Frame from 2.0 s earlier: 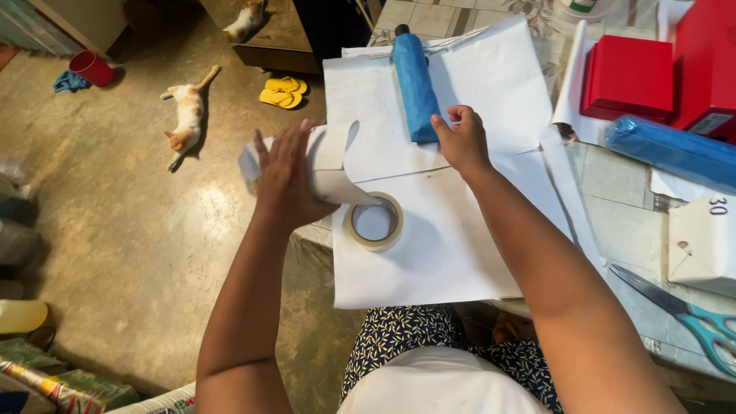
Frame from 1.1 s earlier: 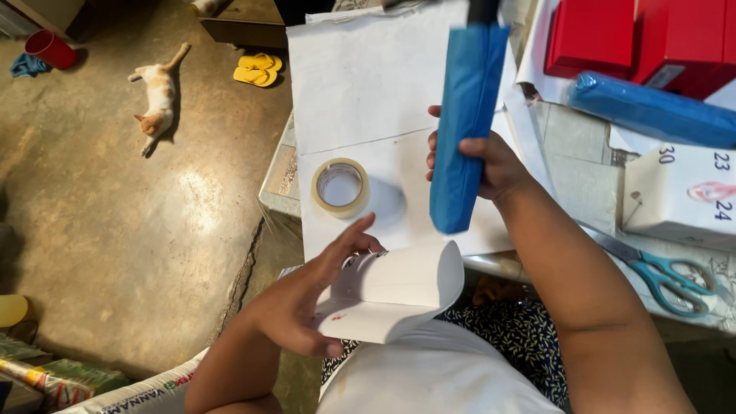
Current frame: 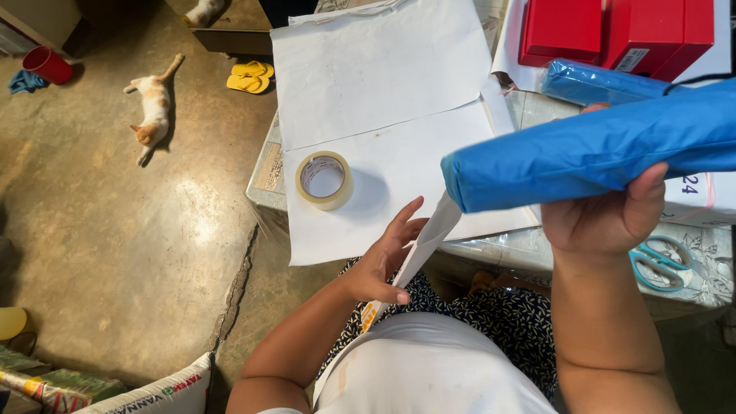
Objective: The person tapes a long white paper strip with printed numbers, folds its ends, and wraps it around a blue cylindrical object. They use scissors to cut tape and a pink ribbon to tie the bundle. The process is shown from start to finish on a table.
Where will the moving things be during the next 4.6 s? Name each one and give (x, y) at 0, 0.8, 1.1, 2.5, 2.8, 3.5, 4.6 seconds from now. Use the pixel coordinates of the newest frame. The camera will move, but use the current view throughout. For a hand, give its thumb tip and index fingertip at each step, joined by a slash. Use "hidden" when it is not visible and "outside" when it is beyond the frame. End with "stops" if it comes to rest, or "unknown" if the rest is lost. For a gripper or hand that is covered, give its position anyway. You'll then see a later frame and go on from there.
blue folded umbrella: (598, 149) (541, 116) (516, 117) hidden hidden hidden hidden
white paper sleeve with printed numbers: (416, 255) (424, 269) (431, 268) (404, 112) (420, 73) (493, 95) (454, 128)
left hand: (406, 298)/(418, 198) (399, 318)/(444, 221) (404, 316)/(442, 230) (399, 116)/(418, 80) (432, 81)/(416, 55) (490, 85)/(467, 19) (474, 82)/(496, 66)
right hand: (658, 173)/(606, 134) (574, 100)/(538, 113) (536, 101)/(509, 108) (452, 253)/(451, 159) (443, 235)/(479, 139) (426, 200)/(472, 119) (459, 171)/(450, 81)

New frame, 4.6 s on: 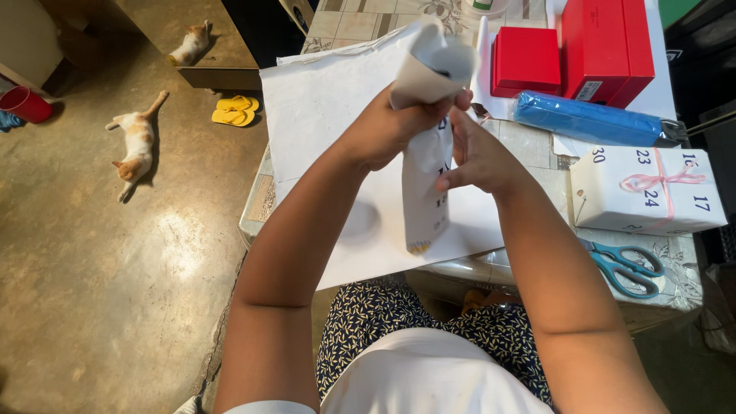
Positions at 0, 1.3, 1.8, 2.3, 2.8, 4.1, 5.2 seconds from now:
white paper sleeve with printed numbers: (429, 149) (460, 204) (460, 207) (459, 191) (456, 168) (478, 160) (478, 160)
left hand: (444, 108)/(462, 93) (454, 129)/(454, 157) (440, 125)/(444, 154) (424, 120)/(426, 139) (410, 110)/(417, 122) (388, 133)/(386, 138) (509, 236)/(506, 234)
right hand: (436, 188)/(423, 106) (487, 224)/(423, 215) (485, 243)/(432, 218) (483, 249)/(447, 211) (475, 222)/(476, 167) outside (500, 197)/(510, 171)

